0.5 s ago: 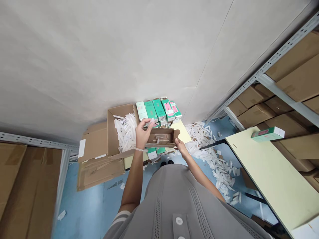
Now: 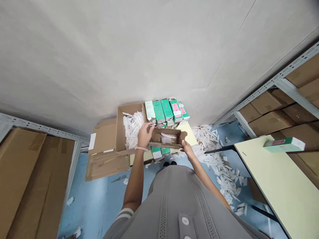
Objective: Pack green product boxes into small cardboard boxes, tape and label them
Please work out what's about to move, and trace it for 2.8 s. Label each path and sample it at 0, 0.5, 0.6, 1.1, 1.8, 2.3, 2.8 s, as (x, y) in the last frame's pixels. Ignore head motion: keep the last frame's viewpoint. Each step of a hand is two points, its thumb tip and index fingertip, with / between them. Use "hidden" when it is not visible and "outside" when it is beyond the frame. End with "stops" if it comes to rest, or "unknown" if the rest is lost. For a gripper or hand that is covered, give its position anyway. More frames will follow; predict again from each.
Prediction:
small open cardboard box: (167, 138) (166, 138) (167, 138) (167, 138) (166, 138) (165, 140) (189, 143)
bunch of white paper strips: (168, 138) (166, 138) (167, 138) (167, 138) (166, 139) (165, 140) (189, 143)
left hand: (153, 127)/(155, 124) (143, 143)/(143, 143) (141, 141)/(141, 142) (131, 130)/(137, 128) (149, 136)/(151, 130) (151, 142)/(151, 138) (176, 144)/(174, 136)
right hand: (181, 139)/(179, 140) (181, 140)/(180, 139) (182, 140)/(180, 139) (182, 139)/(180, 139) (181, 138)/(179, 139) (182, 142)/(178, 144) (211, 152)/(202, 149)

